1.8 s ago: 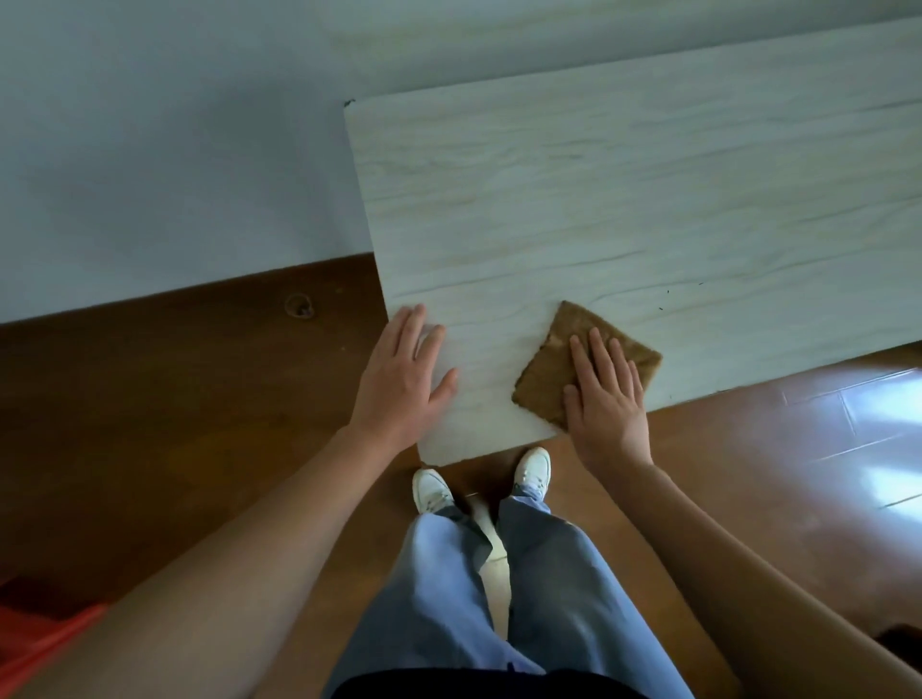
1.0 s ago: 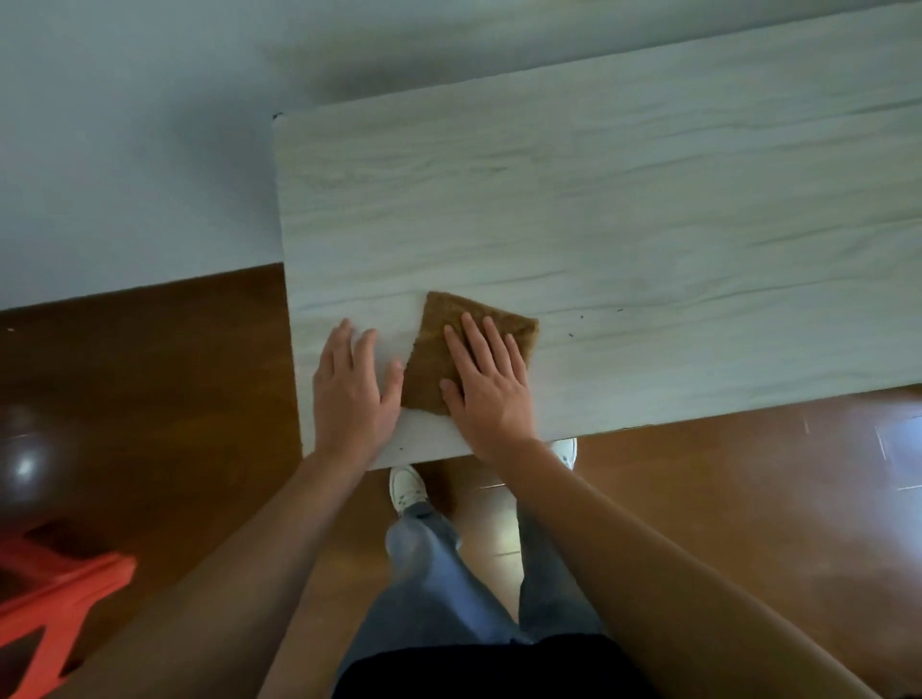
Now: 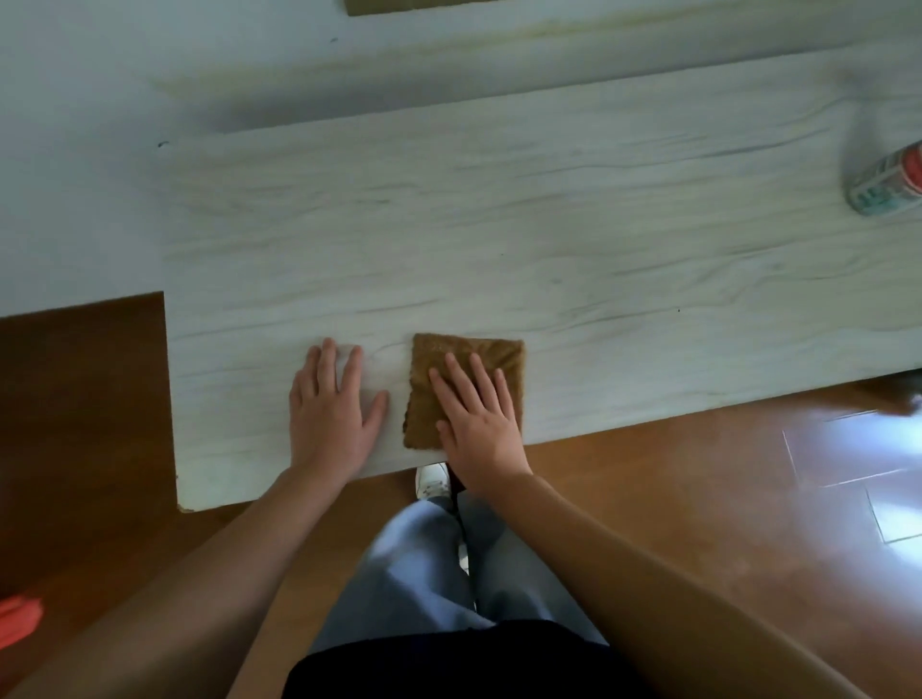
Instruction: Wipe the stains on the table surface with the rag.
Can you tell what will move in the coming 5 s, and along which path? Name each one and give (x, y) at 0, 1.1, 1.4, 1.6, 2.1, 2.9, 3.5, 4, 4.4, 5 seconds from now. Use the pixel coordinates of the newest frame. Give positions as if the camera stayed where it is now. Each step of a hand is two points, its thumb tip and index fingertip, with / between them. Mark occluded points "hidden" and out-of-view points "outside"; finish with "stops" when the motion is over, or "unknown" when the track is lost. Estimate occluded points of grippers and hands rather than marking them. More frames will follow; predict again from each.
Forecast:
brown rag: (464, 391) (826, 277) (736, 307) (707, 322) (722, 320) (907, 312) outside outside (914, 88) (863, 80)
left hand: (382, 392)/(354, 351) (644, 343)/(609, 307) (650, 340)/(605, 308) (649, 341)/(606, 308) (650, 341)/(621, 305) (844, 325)/(806, 291) (847, 325)/(806, 291) (852, 251)/(803, 219) (825, 253)/(786, 219) (824, 258)/(788, 221)
right hand: (444, 421)/(439, 373) (805, 297)/(820, 257) (710, 331)/(710, 285) (690, 344)/(683, 301) (707, 338)/(704, 296) (892, 334)/(881, 293) outside outside (894, 101)/(899, 68) (853, 96)/(845, 62)

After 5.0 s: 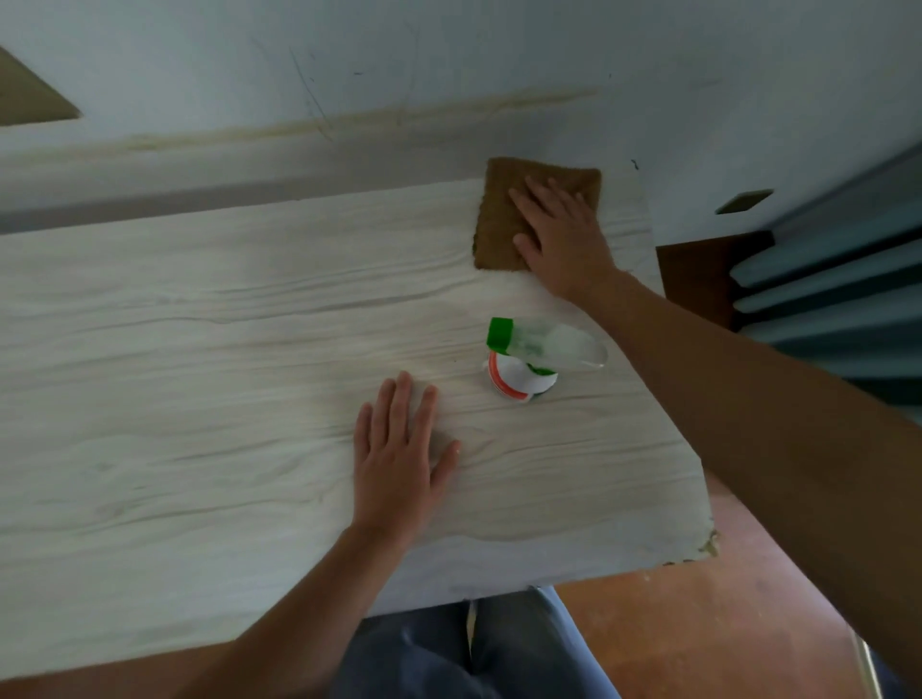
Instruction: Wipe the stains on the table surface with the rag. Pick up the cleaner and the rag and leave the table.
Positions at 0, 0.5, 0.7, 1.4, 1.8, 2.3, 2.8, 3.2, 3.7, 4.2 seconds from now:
brown rag: (534, 216) (636, 360) (652, 467) (653, 514) (651, 512) (649, 508) (600, 554) outside outside outside
white spray cleaner bottle with green nozzle: (524, 366) (524, 366) (524, 366) (527, 356) (523, 358) (466, 501) outside outside outside outside
left hand: (450, 443)/(423, 389) (470, 469)/(431, 423) (493, 466)/(442, 421) (564, 391)/(511, 342) (552, 394)/(511, 347) (515, 521)/(455, 485) outside outside outside outside
right hand: (520, 236)/(518, 191) (619, 382)/(627, 333) (631, 495)/(640, 443) (645, 557)/(674, 508) (635, 538)/(663, 493) (632, 549)/(647, 498) (601, 581)/(589, 559) outside outside outside

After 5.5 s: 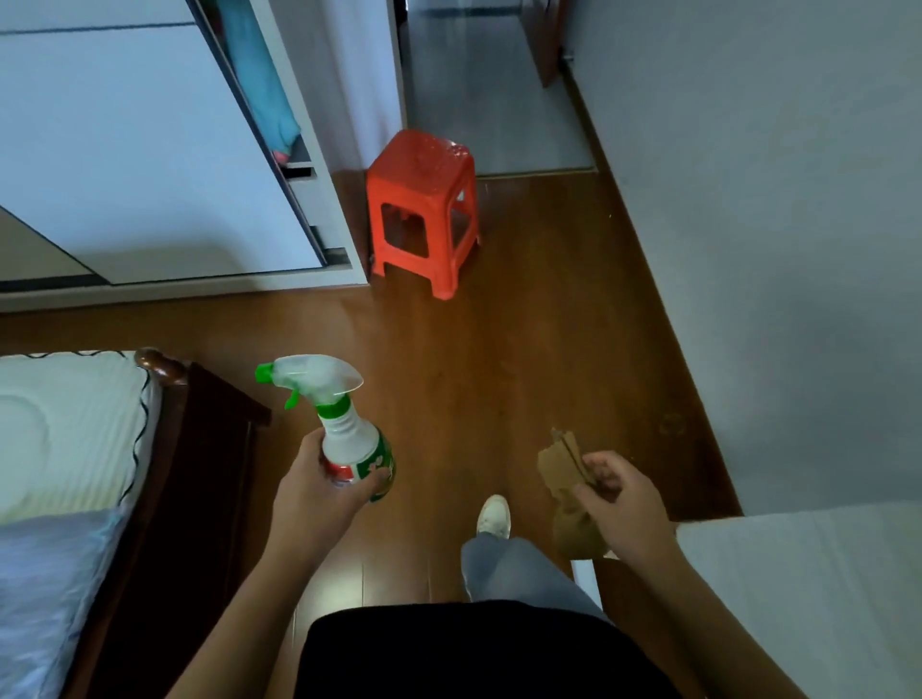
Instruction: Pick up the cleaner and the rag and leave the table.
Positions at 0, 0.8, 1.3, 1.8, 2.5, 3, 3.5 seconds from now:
brown rag: (572, 493) (483, 224) (505, 152) (441, 71) (443, 84) (448, 131) (441, 148)
white spray cleaner bottle with green nozzle: (346, 429) (319, 225) (366, 124) (321, 72) (360, 74) (383, 142) (388, 157)
left hand: (387, 477)/(345, 434) (357, 246)/(325, 237) (396, 143)/(368, 136) (356, 77)/(326, 90) (380, 87)/(358, 80) (397, 152)/(381, 146) (399, 160)/(384, 167)
right hand: (568, 484)/(575, 469) (485, 224)/(485, 206) (504, 147)/(509, 138) (441, 65)/(443, 61) (442, 82)/(444, 77) (447, 128)/(451, 124) (442, 146)/(444, 148)

